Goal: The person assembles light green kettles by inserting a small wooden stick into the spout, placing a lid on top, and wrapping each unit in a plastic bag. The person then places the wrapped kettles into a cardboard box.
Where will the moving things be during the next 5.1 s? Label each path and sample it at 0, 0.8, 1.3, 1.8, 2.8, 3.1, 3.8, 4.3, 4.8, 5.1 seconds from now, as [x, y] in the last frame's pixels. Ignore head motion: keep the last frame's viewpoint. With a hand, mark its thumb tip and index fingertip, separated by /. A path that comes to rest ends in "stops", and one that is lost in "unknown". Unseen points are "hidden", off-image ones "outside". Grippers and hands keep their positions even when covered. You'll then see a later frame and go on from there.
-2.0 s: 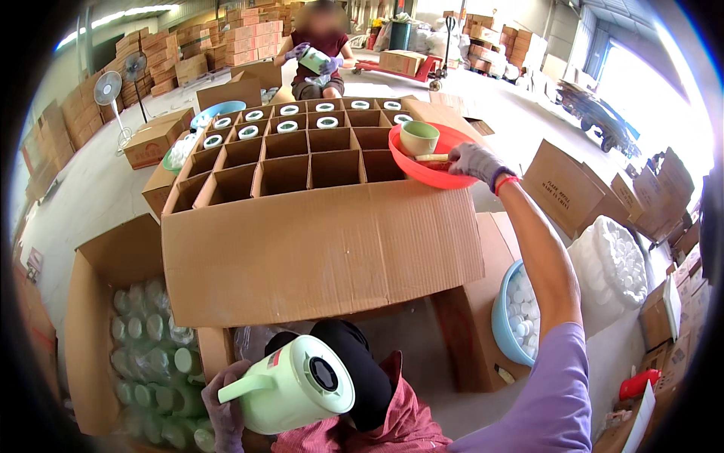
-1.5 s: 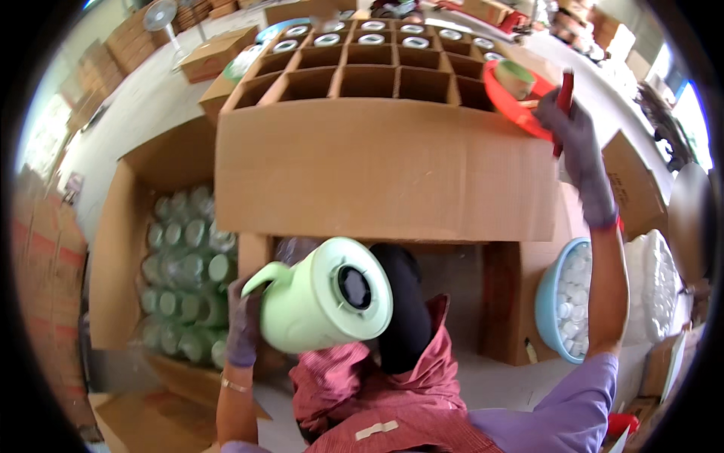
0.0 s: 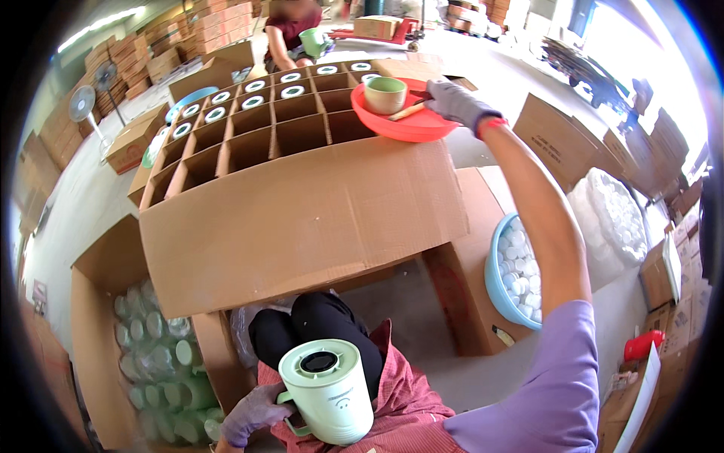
light green kettle: [328, 393] [258, 363] [263, 360] [260, 349] [261, 341] [287, 374] [336, 399] stops
light green kettle: [161, 358] [161, 358] [161, 358] [161, 358] [161, 358] [161, 358] [161, 358] [155, 353] [162, 348] [174, 342]
flat red tool: [423, 94] [425, 121] stops
white stopper: hidden hidden [313, 356] [333, 332] hidden hidden hidden hidden hidden hidden
light green cup lid: [386, 94] [386, 94] [386, 94] [386, 94] [294, 334] [333, 319] [309, 360] stops
light green cup lid: hidden hidden hidden hidden hidden hidden [154, 364] [137, 342] [145, 336] [174, 318]
clear plastic bag: [161, 358] [161, 358] [161, 358] [161, 358] [161, 358] [161, 358] [161, 358] [147, 349] [159, 339] [179, 336]
left hand: [294, 409]/[299, 398] [246, 399]/[255, 380] [259, 407]/[270, 387] [265, 397]/[265, 384] [273, 389]/[281, 378] [276, 403]/[264, 385] [232, 392]/[217, 380] [140, 364]/[144, 355] [114, 359]/[116, 351] [189, 361]/[178, 362]
right hand: [422, 102]/[430, 94] [516, 276]/[515, 266] [306, 381]/[305, 319] [319, 348]/[316, 311] [311, 366]/[284, 362] [295, 275]/[284, 306] [297, 354]/[288, 332] [261, 332]/[249, 316] [240, 344]/[228, 332] [254, 350]/[244, 340]

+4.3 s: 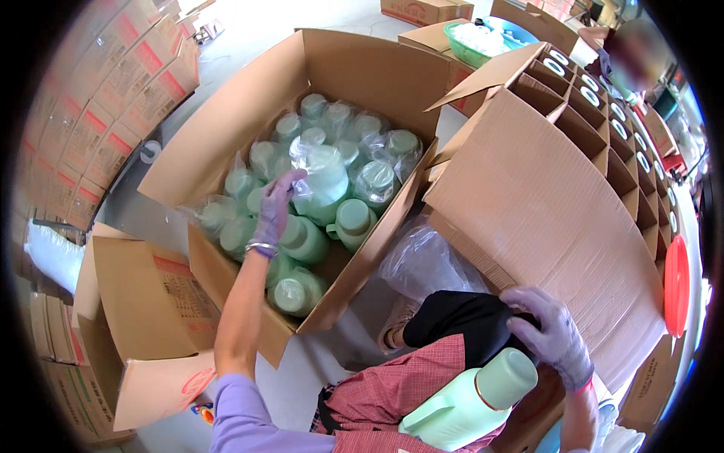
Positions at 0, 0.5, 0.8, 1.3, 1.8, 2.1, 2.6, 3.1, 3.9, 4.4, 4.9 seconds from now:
light green kettle: [321, 185] [334, 188] [343, 189] [306, 180] [320, 230] [347, 217] [403, 214] [452, 308] [497, 340] [457, 297] [594, 109]
light green cup lid: [324, 162] [372, 183] [377, 178] [316, 158] hidden hidden hidden hidden hidden [534, 233] [549, 130]
clear plastic bag: [316, 172] [341, 177] [355, 190] [292, 169] [309, 204] [349, 181] [404, 163] [467, 202] [531, 269] [599, 244] [632, 263]
round green kettle base with black center: hidden hidden hidden hidden [349, 299] [366, 301] [398, 306] [440, 412] [484, 440] [408, 394] [619, 135]
left hand: [288, 174]/[301, 170] [265, 143]/[272, 137] [331, 213]/[318, 202] [255, 176]/[260, 173] [290, 168]/[291, 156] [336, 195]/[329, 171] [387, 269]/[385, 207] [453, 267]/[454, 262] [455, 367]/[459, 310] [369, 242]/[376, 194] [568, 98]/[560, 97]
right hand: [510, 327]/[508, 298] [481, 315]/[476, 289] [476, 327]/[471, 304] [461, 321]/[460, 299] [369, 275]/[373, 232] [378, 234]/[385, 225] [429, 186]/[434, 208] [457, 283]/[457, 246] [491, 326]/[488, 332] [655, 298]/[648, 297] [611, 325]/[612, 305]

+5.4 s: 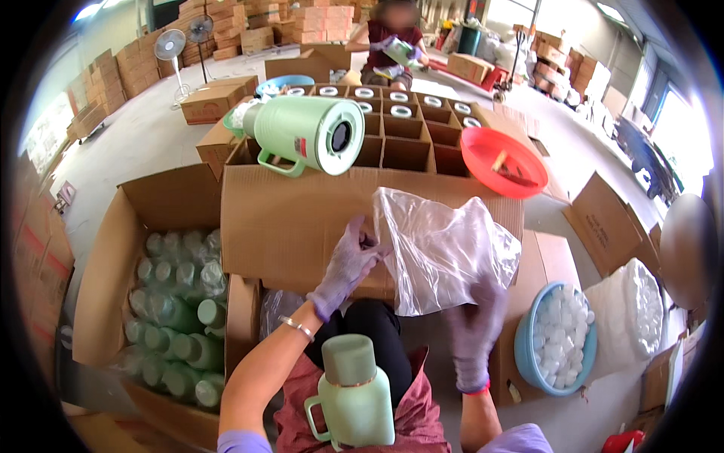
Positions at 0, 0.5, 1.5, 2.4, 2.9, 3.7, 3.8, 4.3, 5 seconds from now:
light green kettle: [354, 405] [354, 405] [367, 392] [176, 351] [220, 356] [207, 349] stops
light green kettle: [303, 134] [303, 134] [303, 134] [303, 134] [303, 134] [303, 134] [303, 134] [288, 149] [356, 394]
light green cup lid: [348, 359] [348, 359] [364, 348] [204, 346] [221, 354] [203, 351] stops
light green cup lid: [248, 119] [248, 119] [248, 119] [248, 119] [248, 119] [248, 119] [248, 119] [231, 131] [321, 349]
clear plastic bag: [441, 249] [401, 277] [370, 381] [168, 353] [216, 356] [206, 345] stops
round green kettle base with black center: [340, 137] [340, 137] [340, 137] [340, 137] [340, 137] [340, 137] [340, 137] [338, 165] hidden
left hand: [386, 244]/[372, 221] [359, 272]/[354, 247] [317, 432]/[317, 425] [179, 376]/[180, 368] [214, 368]/[212, 365] [224, 228]/[233, 216] [227, 204]/[237, 197] [265, 185]/[274, 188] [346, 344]/[353, 329]
right hand: [445, 302]/[485, 273] [373, 316]/[364, 306] [415, 439]/[414, 429] [266, 382]/[261, 376] [288, 369]/[280, 360] [383, 156]/[386, 136] [387, 158]/[395, 136] [339, 177]/[351, 144] [352, 356]/[340, 313]

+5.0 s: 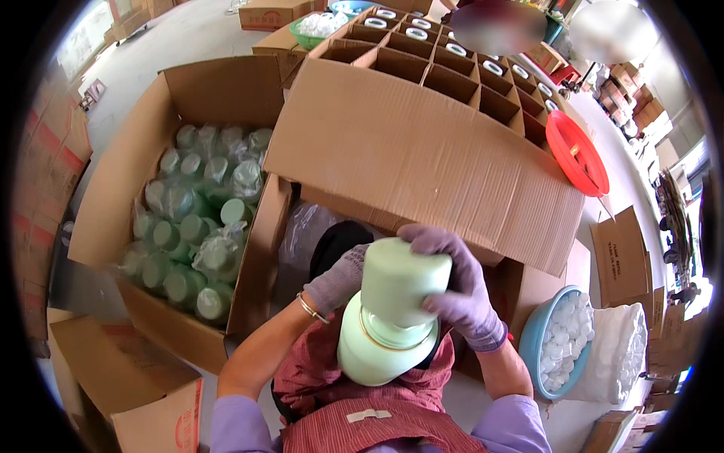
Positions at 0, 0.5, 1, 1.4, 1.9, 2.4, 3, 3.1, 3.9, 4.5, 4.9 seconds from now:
light green kettle: [385, 337] [382, 344] [382, 344] [382, 344] [382, 344] [385, 333] [381, 292] [360, 278] [321, 257] [312, 254] [315, 254]
light green cup lid: [405, 281] [399, 287] [391, 273] [392, 274] [573, 115] [579, 142] [581, 143] stops
wooden-handled pick: [575, 151] [575, 151] [575, 151] [575, 151] [575, 151] [575, 151] [576, 131] [579, 124] [374, 323] [358, 332] [383, 380]
left hand: [390, 281]/[400, 266] [189, 228]/[191, 225] [209, 256]/[201, 258] [217, 248]/[219, 249] [334, 269]/[348, 243] [400, 307]/[383, 279] [364, 332]/[340, 226] [357, 330]/[332, 218] [360, 312]/[358, 291] [353, 313]/[343, 298] [349, 313]/[335, 298]
right hand: [429, 296]/[420, 244] [428, 289]/[416, 272] [424, 276]/[415, 266] [421, 278]/[413, 267] [571, 123]/[586, 113] [578, 140]/[577, 131] [576, 125]/[579, 121] [577, 122]/[578, 116] [383, 334]/[391, 331] [364, 338]/[369, 338] [353, 339]/[348, 357]

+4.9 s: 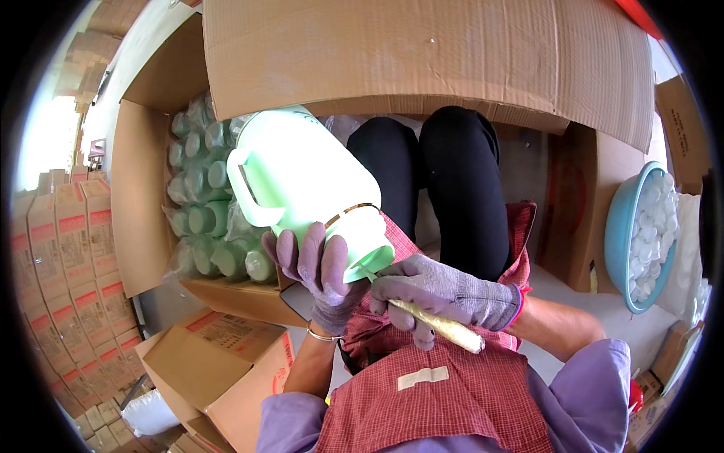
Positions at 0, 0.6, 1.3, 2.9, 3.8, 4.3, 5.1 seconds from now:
light green kettle: [310, 187] [304, 185] [289, 191] [487, 266] [468, 380] [444, 223] [409, 238]
wooden-handled pick: [436, 323] [403, 333] hidden hidden hidden hidden hidden
round green kettle base with black center: hidden hidden hidden [420, 210] [394, 131] hidden outside
left hand: [374, 246]/[338, 239] [370, 247]/[319, 229] [369, 234]/[317, 210] [283, 267]/[306, 232] [433, 231]/[421, 174] [457, 218]/[479, 176] [427, 194]/[449, 140]
right hand: [380, 285]/[379, 309] [362, 284]/[349, 311] [391, 267]/[398, 266] [495, 176]/[502, 134] [410, 120]/[376, 97] unknown

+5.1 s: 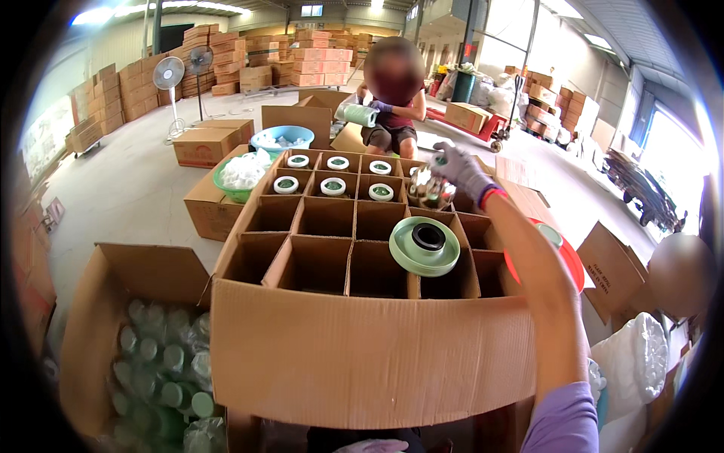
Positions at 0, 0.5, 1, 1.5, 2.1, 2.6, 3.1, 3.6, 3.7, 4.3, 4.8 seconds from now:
round green kettle base with black center: [424, 245] [424, 245] [424, 245] [424, 245] [424, 245] [424, 245] [405, 243] [364, 324] [348, 321] [357, 382] outside
silver glass flask liner: [431, 185] [360, 390] outside outside outside outside outside outside outside outside hidden
left hand: outside/[397, 444] [280, 395]/[330, 370] outside/[321, 408] outside outside outside outside [331, 350]/[358, 338] [309, 352]/[332, 335] [317, 400]/[360, 368] outside
right hand: [430, 166]/[434, 150] [404, 402]/[392, 377] outside/[415, 445] outside outside outside [411, 255]/[392, 222] [373, 339]/[362, 326] [362, 339]/[349, 320] [367, 393]/[371, 360] [406, 427]/[397, 421]

